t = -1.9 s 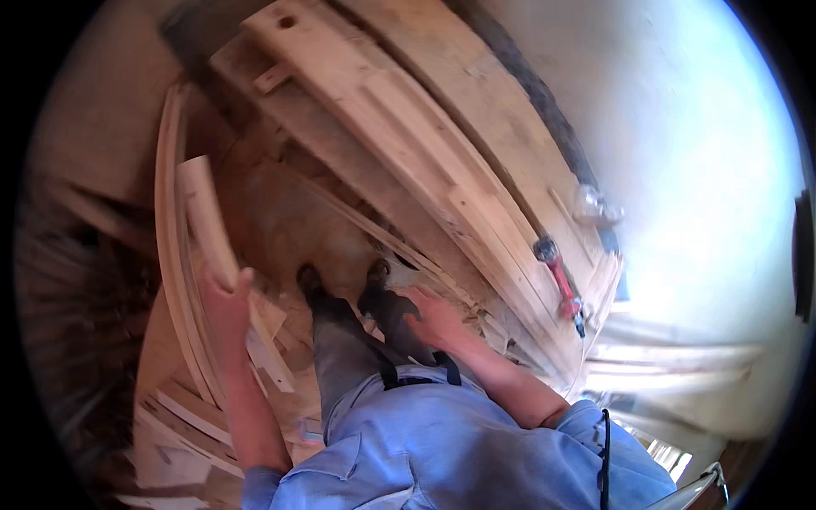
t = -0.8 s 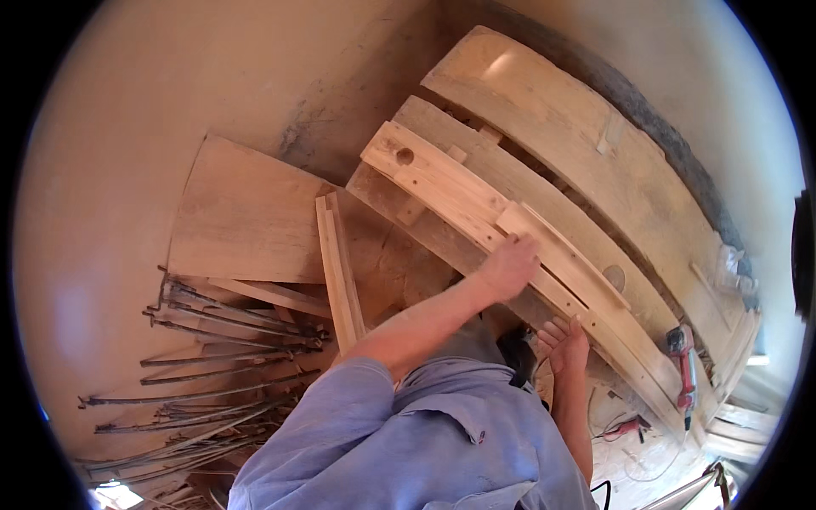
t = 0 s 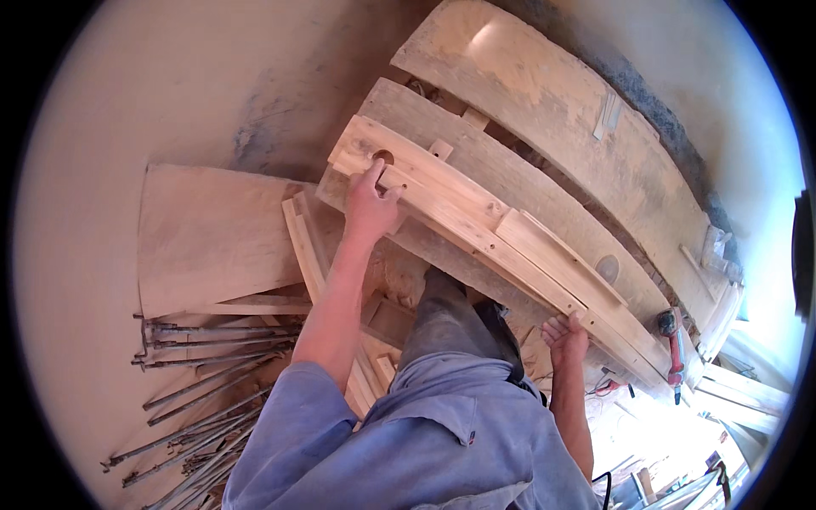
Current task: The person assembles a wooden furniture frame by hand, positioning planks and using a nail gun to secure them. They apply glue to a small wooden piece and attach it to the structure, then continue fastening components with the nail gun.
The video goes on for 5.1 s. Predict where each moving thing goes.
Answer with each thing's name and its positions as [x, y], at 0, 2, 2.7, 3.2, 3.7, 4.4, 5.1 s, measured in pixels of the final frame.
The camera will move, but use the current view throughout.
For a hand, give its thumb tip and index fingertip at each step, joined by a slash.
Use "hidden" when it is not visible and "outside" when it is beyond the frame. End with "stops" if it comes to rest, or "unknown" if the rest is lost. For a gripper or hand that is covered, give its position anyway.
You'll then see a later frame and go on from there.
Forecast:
short wooden strip: [478, 238] [473, 245] [695, 330] [732, 364] [738, 360] [731, 341] [741, 324]
left hand: [397, 192]/[377, 160] [316, 176]/[322, 160] [679, 367]/[720, 370] [711, 371]/[736, 379] [711, 377]/[745, 389] [709, 383]/[734, 385] [726, 371]/[751, 366]
right hand: [577, 311]/[558, 316] [553, 276]/[527, 270] [675, 313]/[671, 303] [599, 399]/[596, 390] [715, 312]/[719, 306] [727, 271]/[729, 263] [730, 262]/[734, 252]

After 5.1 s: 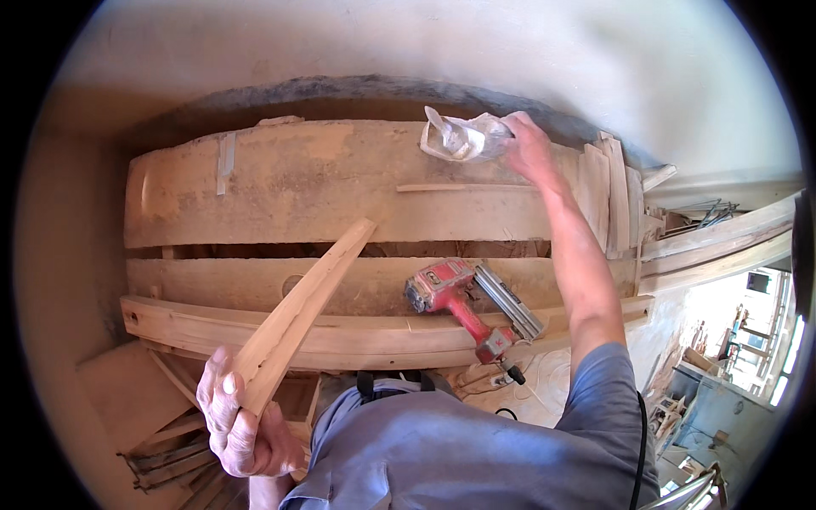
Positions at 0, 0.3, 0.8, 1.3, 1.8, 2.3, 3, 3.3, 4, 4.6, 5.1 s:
short wooden strip: [302, 310] [290, 293] [283, 290] [256, 301] [248, 309] [233, 325] [231, 342] [232, 337] [239, 316] [238, 310] [240, 307]
glue brush: [441, 126] [441, 126] [437, 135] [433, 151] [444, 156] [368, 215] [267, 319] [295, 269] [353, 204] [355, 200] [233, 352]
left hand: [262, 417]/[245, 417] [246, 408]/[221, 405] [241, 410]/[217, 406] [214, 377]/[173, 361] [240, 412]/[192, 389] [223, 386]/[154, 372] [236, 388]/[155, 383] [232, 390]/[156, 385] [222, 389]/[157, 377] [217, 384]/[152, 370] [220, 380]/[153, 370]
right hand: [506, 139]/[500, 121] [448, 145]/[445, 122] [438, 143]/[449, 131] [436, 160]/[436, 147] [467, 160]/[463, 156] [428, 209]/[424, 224] [321, 270]/[308, 284] [350, 238]/[340, 246] [384, 206]/[382, 201] [375, 211]/[377, 200] [283, 378]/[277, 371]

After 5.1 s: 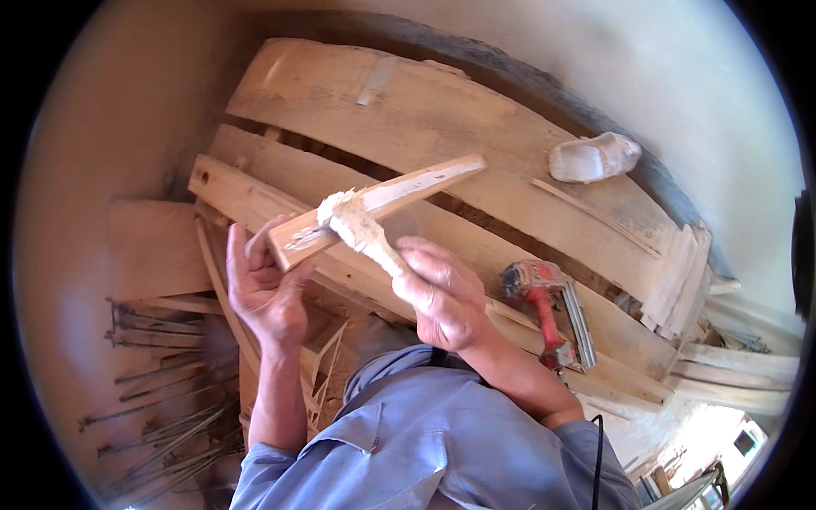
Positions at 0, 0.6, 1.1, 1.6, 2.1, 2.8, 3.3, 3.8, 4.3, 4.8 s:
short wooden strip: [380, 201] [367, 208] [363, 209] [368, 206] [371, 204] [332, 237] [288, 268] [267, 235] [274, 232] [278, 231]
glue brush: [367, 236] [374, 233] [434, 194] [483, 174] [550, 166] [571, 139] stops
left hand: [307, 265]/[234, 218] [313, 263]/[229, 217] [303, 265]/[227, 222] [297, 262]/[229, 222] [299, 265]/[234, 222] [223, 273]/[194, 248] [173, 239]/[177, 226] [192, 185]/[197, 191] [207, 182]/[208, 190] [212, 178]/[212, 189]
right hand: [402, 288]/[402, 278] [410, 300]/[403, 282] [474, 227]/[466, 222] [507, 202]/[499, 193] [563, 201]/[561, 187] [498, 241]/[509, 225] [408, 307]/[411, 297] [337, 282]/[344, 277] [340, 276]/[341, 278] [338, 268]/[340, 277]

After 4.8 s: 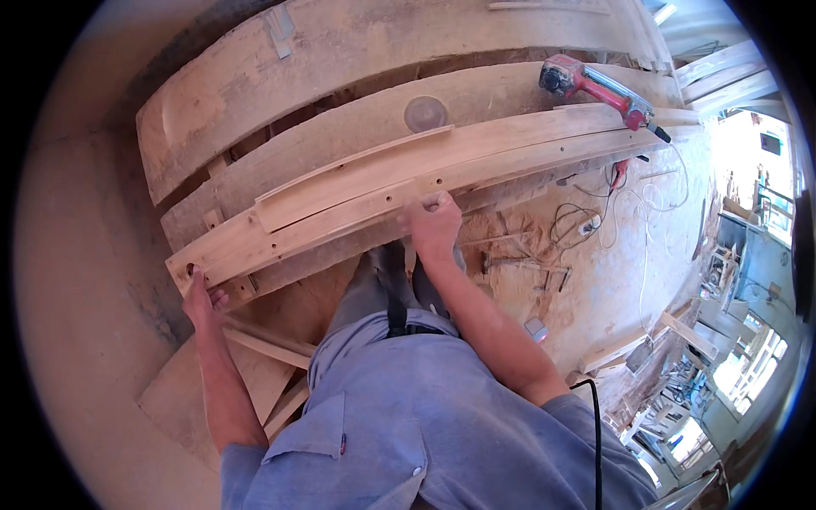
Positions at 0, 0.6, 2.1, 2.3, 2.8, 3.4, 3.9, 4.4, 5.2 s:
thin wooden board with raised lip: [353, 175] [363, 168] [314, 185] [306, 185] hidden hidden hidden hidden [297, 213]
red pneumatic nail gun: [594, 89] [594, 89] [653, 223] [590, 300] [485, 330] [484, 311] [472, 327] [499, 312] [518, 285]
left hand: [197, 266]/[207, 279] [300, 197]/[282, 177] [323, 182]/[331, 170] [321, 183]/[328, 170] [447, 147]/[454, 125] [468, 148]/[472, 114] [506, 121]/[513, 117] [481, 136]/[492, 123] [431, 207]/[428, 152]
right hand: [408, 198]/[418, 205] [474, 189]/[479, 193] [639, 245]/[645, 239] [573, 317]/[571, 319] [463, 354]/[468, 347] [474, 335]/[478, 329] [459, 344]/[468, 339] [481, 335]/[493, 319] [497, 326]/[505, 311]

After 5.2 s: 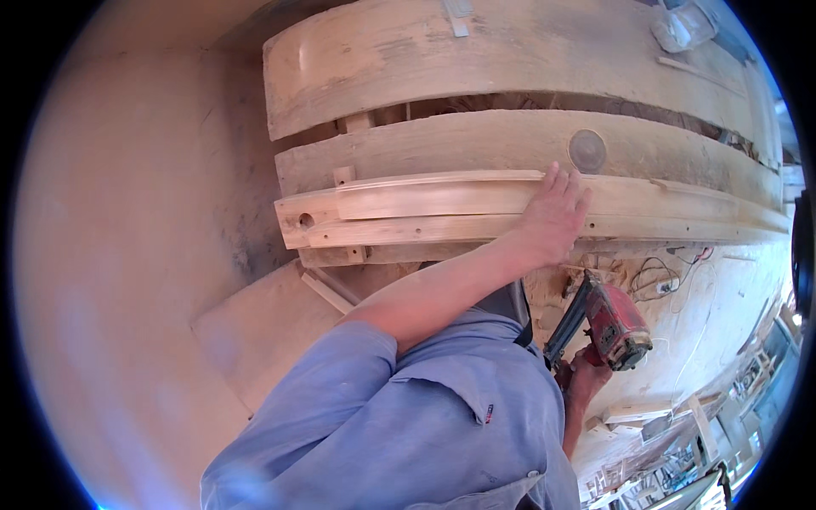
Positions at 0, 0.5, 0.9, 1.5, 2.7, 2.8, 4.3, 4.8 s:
short wooden strip: [427, 232] [427, 232] [392, 228] [404, 229] [473, 224] stops
thin wooden board with raised lip: [440, 194] [450, 192] [458, 191] [460, 186] [481, 197] [480, 197] [466, 193] [472, 194]
red pneumatic nail gun: [608, 329] [601, 339] [574, 336] [578, 299] [572, 307] [572, 307] [571, 299] [569, 297]
left hand: [572, 237]/[588, 189] [551, 232]/[568, 177] [538, 237]/[559, 177] [542, 231]/[562, 176] [543, 208]/[543, 170] [545, 206]/[542, 170] [528, 170]/[525, 167] [530, 170]/[531, 161]
right hand: [578, 358]/[589, 347] [566, 357]/[572, 357] [547, 352]/[558, 346] [551, 320]/[573, 304] [551, 314]/[568, 287] [551, 315]/[568, 288] [576, 319]/[590, 294] [570, 320]/[586, 295]

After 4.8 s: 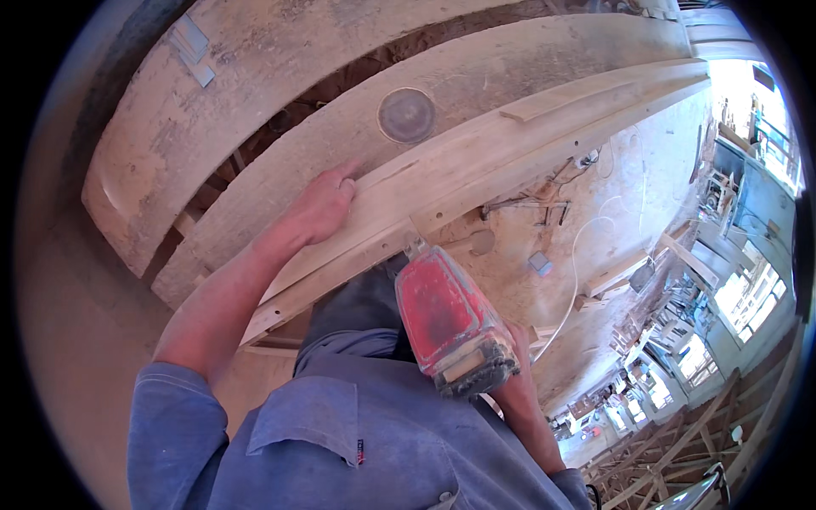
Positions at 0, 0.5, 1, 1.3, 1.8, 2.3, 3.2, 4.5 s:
thin wooden board with raised lip: [306, 249] [306, 248] [304, 247] [306, 240] [259, 282] [262, 285] [252, 269] [288, 249]
red pneumatic nail gun: [450, 319] [448, 321] [455, 327] [468, 329] [496, 295] [482, 306] [438, 352] [424, 349]
left hand: [349, 183]/[352, 161] [348, 183]/[349, 159] [345, 183]/[350, 161] [357, 177]/[357, 165] [313, 213]/[302, 190] [271, 321]/[235, 289] [200, 320]/[201, 292] [326, 215]/[332, 171]
right hand: [460, 345]/[470, 304] [454, 348]/[465, 311] [455, 354]/[466, 323] [462, 362]/[474, 335] [478, 331]/[494, 297] [462, 340]/[476, 316] [418, 380]/[439, 360] [416, 377]/[429, 364]

